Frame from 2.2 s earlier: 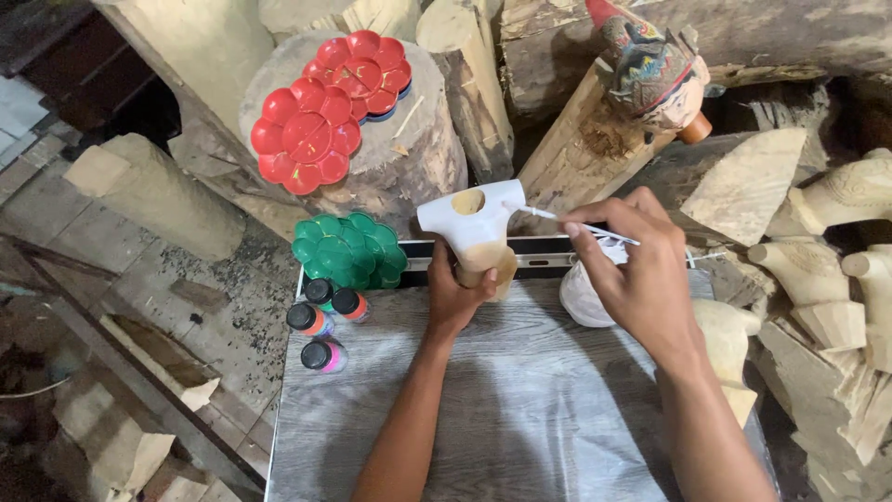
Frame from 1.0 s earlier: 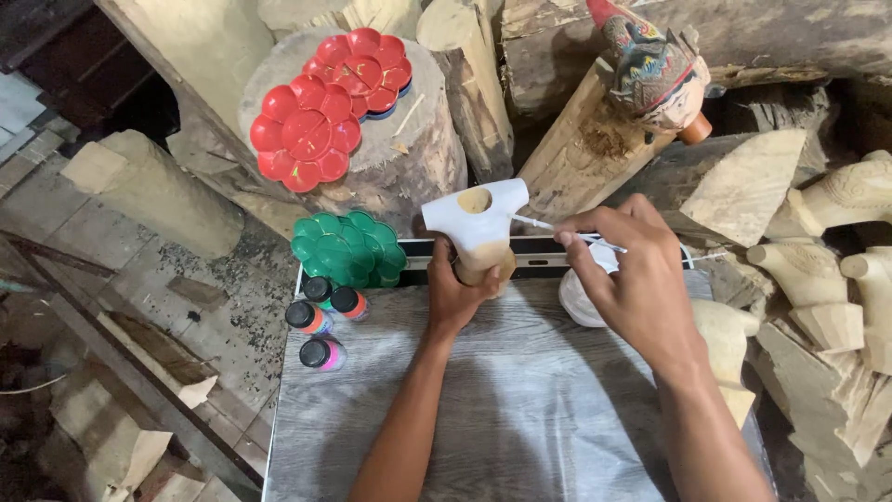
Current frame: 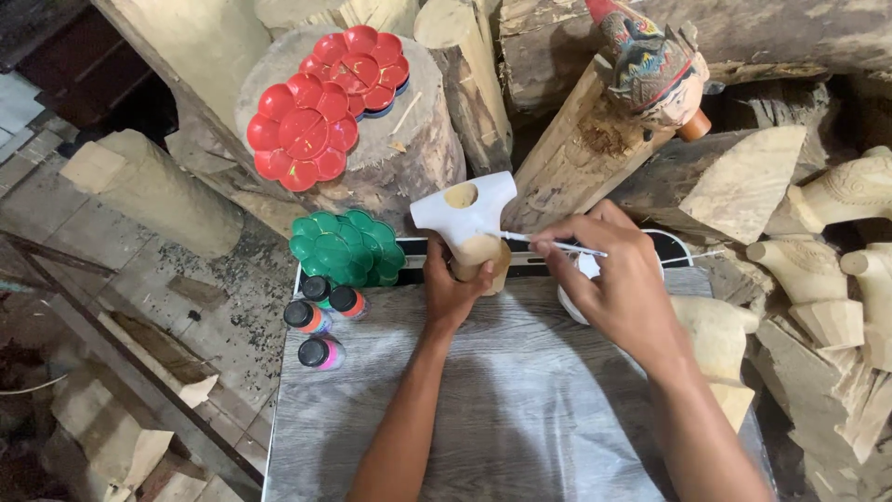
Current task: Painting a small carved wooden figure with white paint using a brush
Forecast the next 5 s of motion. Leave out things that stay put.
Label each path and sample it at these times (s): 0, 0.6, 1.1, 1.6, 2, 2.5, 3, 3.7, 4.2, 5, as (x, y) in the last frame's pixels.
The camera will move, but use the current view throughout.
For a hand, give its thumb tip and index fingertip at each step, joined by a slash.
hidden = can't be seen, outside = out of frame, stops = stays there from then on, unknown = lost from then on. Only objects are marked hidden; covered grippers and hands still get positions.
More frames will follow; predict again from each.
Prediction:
thin white paintbrush: (546, 243) (556, 234) (559, 226) (565, 227) (566, 235) (553, 241) (559, 246) (556, 244) (537, 253) (534, 262)
right hand: (540, 248)/(533, 239) (549, 238)/(547, 230) (556, 230)/(551, 222) (560, 230)/(555, 224) (555, 241)/(550, 231) (544, 247)/(536, 236) (548, 251)/(544, 241) (544, 247)/(540, 239) (524, 259)/(517, 248) (523, 261)/(516, 257)

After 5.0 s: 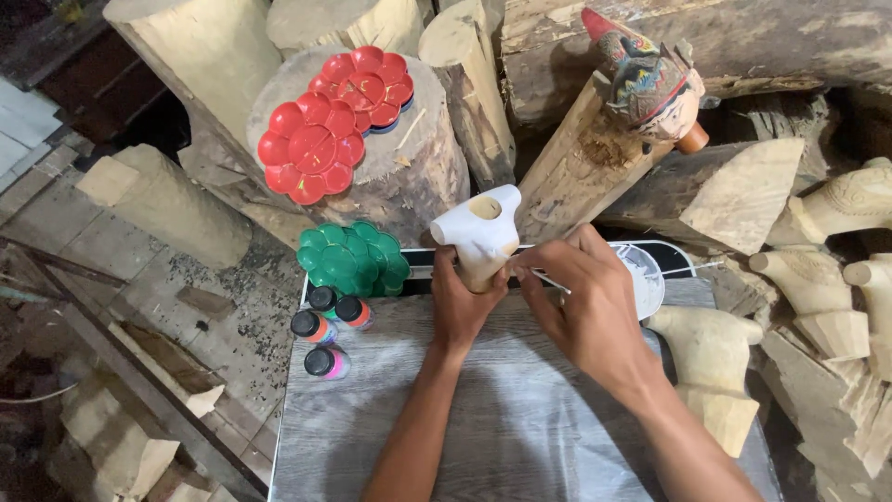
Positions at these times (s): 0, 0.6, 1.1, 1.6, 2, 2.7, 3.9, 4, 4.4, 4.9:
thin white paintbrush: (534, 272) (540, 263) (534, 270) (548, 254) (548, 252) (545, 259) (533, 272) (533, 269) (529, 280) (528, 277)
right hand: (523, 271)/(516, 267) (531, 265)/(526, 257) (520, 269)/(513, 261) (539, 255)/(535, 250) (544, 255)/(539, 245) (534, 263)/(527, 256) (515, 270)/(508, 261) (521, 268)/(512, 262) (516, 274)/(508, 274) (518, 270)/(508, 268)

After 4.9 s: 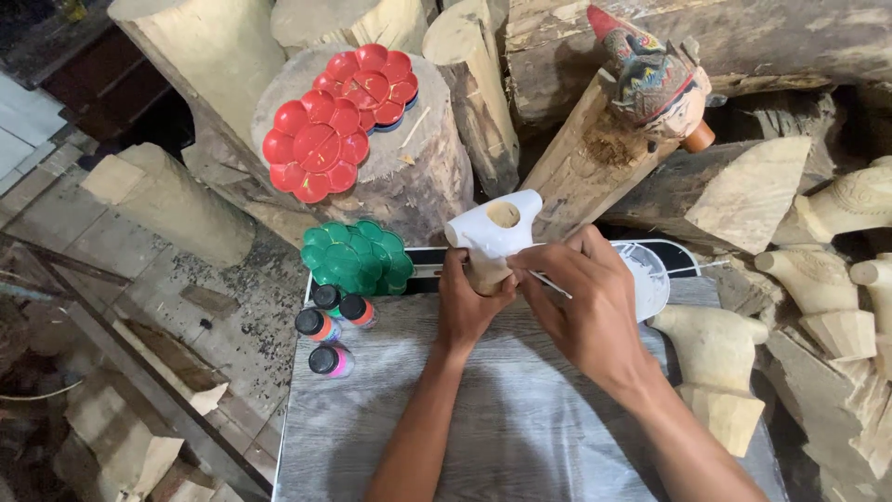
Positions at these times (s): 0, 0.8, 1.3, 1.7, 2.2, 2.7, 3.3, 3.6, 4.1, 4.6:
thin white paintbrush: (534, 275) (536, 273) (529, 271) (528, 281) (532, 276) (532, 275) (536, 269) (538, 271) (660, 239) (617, 263)
right hand: (524, 268)/(513, 266) (521, 265)/(515, 263) (521, 267)/(513, 266) (514, 278)/(504, 283) (527, 275)/(519, 281) (523, 274)/(513, 272) (528, 265)/(517, 262) (524, 269)/(513, 266) (651, 236)/(644, 243) (600, 278)/(620, 269)

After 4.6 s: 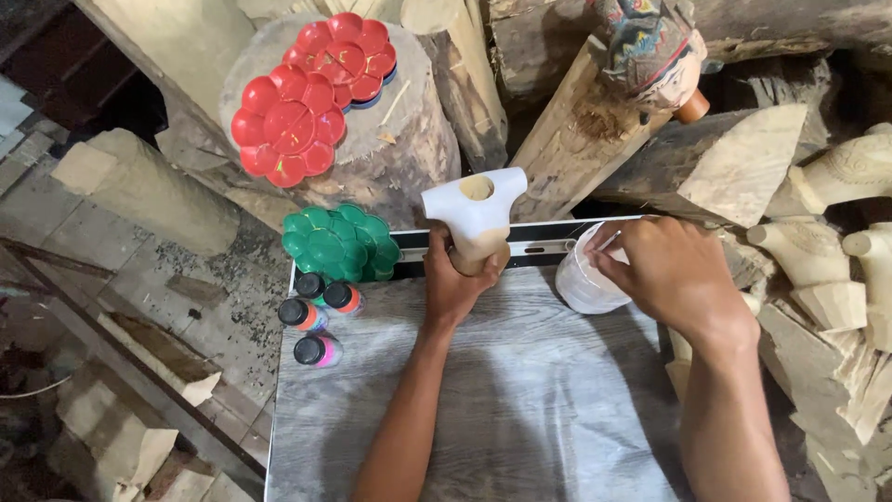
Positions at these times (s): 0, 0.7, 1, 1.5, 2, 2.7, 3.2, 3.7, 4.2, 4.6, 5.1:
half-white carved wooden torso figure: (477, 216) (476, 216) (467, 216) (453, 215) (454, 214) (454, 216) (456, 216) (457, 215) (460, 217) stops
thin white paintbrush: (609, 243) (641, 231) (704, 200) (555, 227) (538, 230) (536, 233) (533, 242) (539, 229) (537, 232) (549, 223) (554, 225)
left hand: (494, 262)/(457, 224) (507, 264)/(464, 232) (492, 255)/(453, 216) (475, 250)/(447, 217) (476, 251)/(449, 221) (481, 253)/(452, 221) (482, 256)/(453, 221) stops
right hand: (592, 259)/(612, 249) (640, 228)/(638, 237) (710, 205)/(692, 204) (545, 227)/(543, 227) (531, 234)/(518, 227) (525, 232)/(517, 228) (516, 241)/(509, 236) (527, 229)/(522, 229) (525, 232)/(520, 232) (535, 221)/(534, 222) (539, 221)/(533, 222)

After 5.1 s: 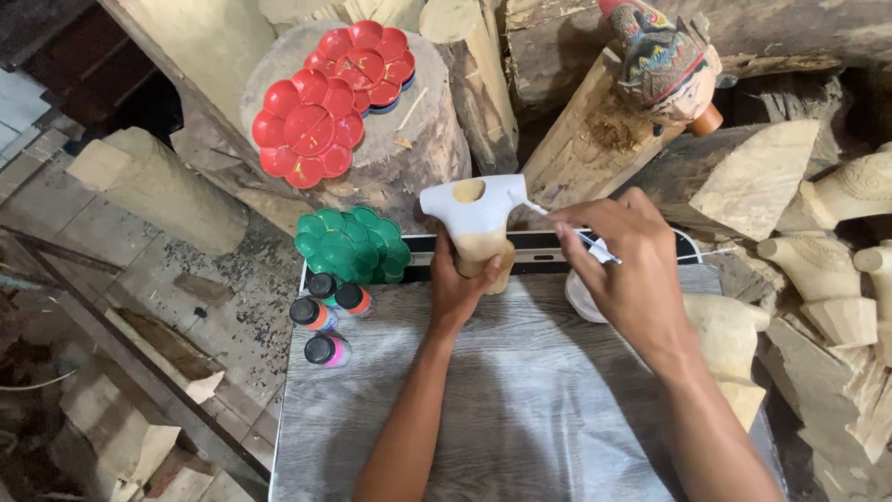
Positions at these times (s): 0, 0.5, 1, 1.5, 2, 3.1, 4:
thin white paintbrush: (569, 230) (567, 233) (565, 231) (560, 232) (544, 241) (537, 251) (573, 230)
right hand: (554, 225)/(548, 227) (552, 233)/(548, 231) (550, 231)/(546, 230) (542, 229)/(536, 228) (529, 240)/(526, 236) (520, 246)/(513, 246) (554, 227)/(548, 223)

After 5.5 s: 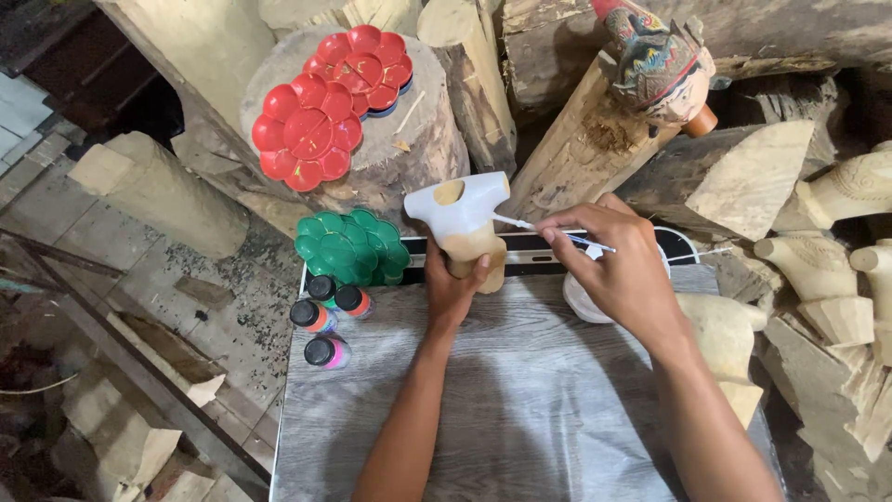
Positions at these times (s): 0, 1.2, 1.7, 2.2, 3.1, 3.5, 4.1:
thin white paintbrush: (552, 233) (542, 248) (553, 228) (544, 240) (543, 245) (554, 240) (565, 236)
right hand: (545, 234)/(540, 230) (527, 251)/(524, 245) (547, 231)/(542, 230) (533, 243)/(528, 237) (530, 245)/(522, 238) (543, 242)/(538, 235) (553, 238)/(546, 227)

